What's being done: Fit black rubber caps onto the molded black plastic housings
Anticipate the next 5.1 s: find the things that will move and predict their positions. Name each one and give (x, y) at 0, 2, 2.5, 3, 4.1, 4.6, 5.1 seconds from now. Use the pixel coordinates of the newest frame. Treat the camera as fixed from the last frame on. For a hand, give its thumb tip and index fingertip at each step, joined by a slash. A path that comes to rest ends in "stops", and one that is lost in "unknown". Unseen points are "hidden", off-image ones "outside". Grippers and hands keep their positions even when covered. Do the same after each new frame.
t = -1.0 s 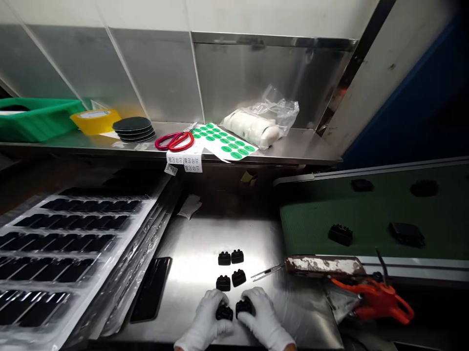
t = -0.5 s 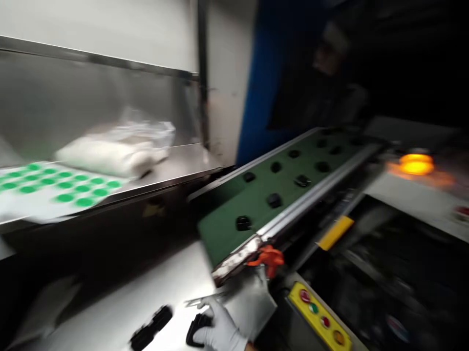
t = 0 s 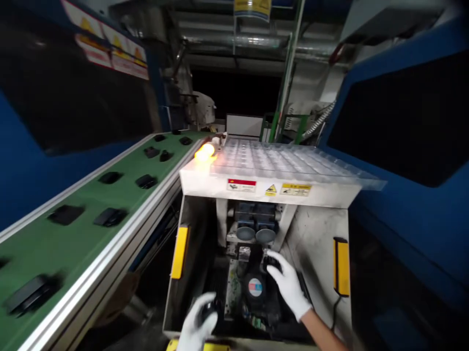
right hand: (264, 269)/(263, 258) (198, 319)/(199, 325) outside unknown

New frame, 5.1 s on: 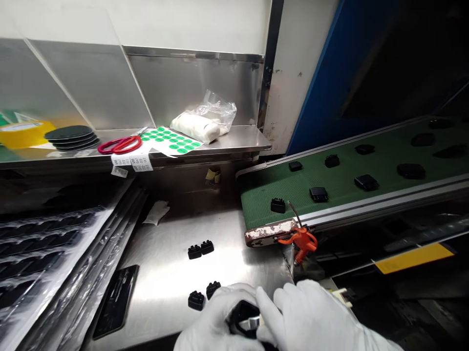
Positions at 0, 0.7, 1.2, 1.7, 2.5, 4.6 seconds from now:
black plastic housing: (244, 319) (186, 291) (240, 293) outside outside hidden
slim trimming knife: (265, 321) (249, 285) (250, 271) hidden hidden (244, 270)
left hand: outside/(269, 337) (192, 301)/(203, 289) (238, 279)/(248, 279) unknown
right hand: (259, 322)/(265, 297) (242, 280)/(238, 285) (252, 297)/(235, 284) outside outside (222, 330)/(217, 334)

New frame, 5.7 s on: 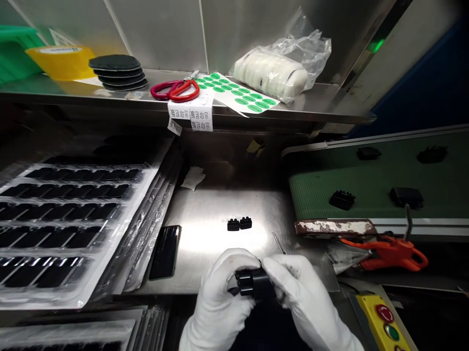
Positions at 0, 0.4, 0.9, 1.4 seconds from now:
black plastic housing: (254, 284) (253, 275) (251, 270) (248, 273)
left hand: (254, 289)/(262, 272) (267, 297)/(251, 251) (257, 293)/(244, 240) (254, 292)/(252, 264)
right hand: (263, 261)/(280, 295) (262, 304)/(264, 305) (261, 291)/(262, 295) (261, 305)/(261, 290)

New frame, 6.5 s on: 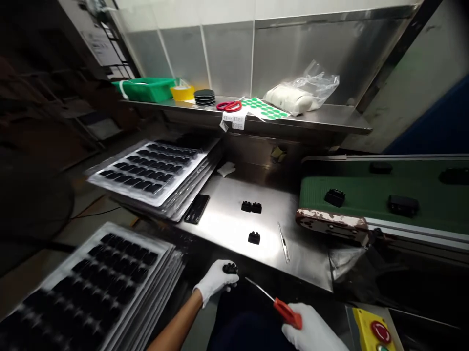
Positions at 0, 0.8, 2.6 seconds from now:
black plastic housing: (230, 269) outside outside
orange air blow gun: (289, 314) outside hidden
left hand: (240, 275)/(238, 278) outside outside
right hand: (291, 342)/(291, 342) outside unknown

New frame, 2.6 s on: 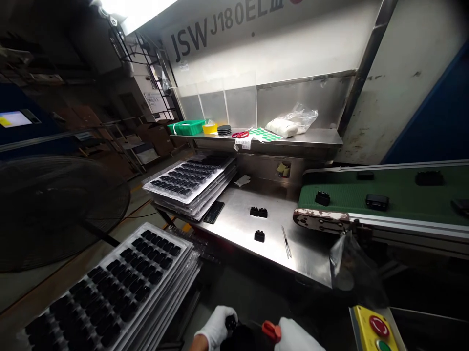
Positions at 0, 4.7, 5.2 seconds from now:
black plastic housing: (231, 322) (214, 206) (207, 206)

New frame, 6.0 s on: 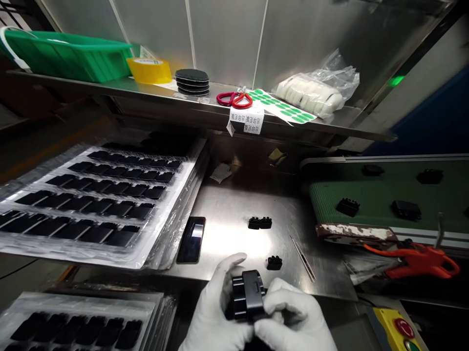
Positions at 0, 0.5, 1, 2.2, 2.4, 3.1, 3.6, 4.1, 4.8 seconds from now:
black plastic housing: (248, 295) (244, 292) (250, 288) (260, 291) (251, 284) (267, 321) (265, 330) (252, 321) (253, 320)
left hand: (260, 325)/(247, 263) (254, 314)/(251, 277) (251, 299)/(263, 285) (264, 301)/(265, 286) (263, 296)/(258, 306) (251, 313)/(266, 290) (246, 313)/(249, 281) (257, 314)/(253, 302) (272, 346)/(254, 300)
right hand: (256, 330)/(263, 328) (254, 320)/(255, 321) (268, 282)/(270, 305) (259, 314)/(259, 271) (260, 296)/(253, 278) (264, 318)/(267, 303) (264, 320)/(269, 317) (262, 328)/(261, 305) outside

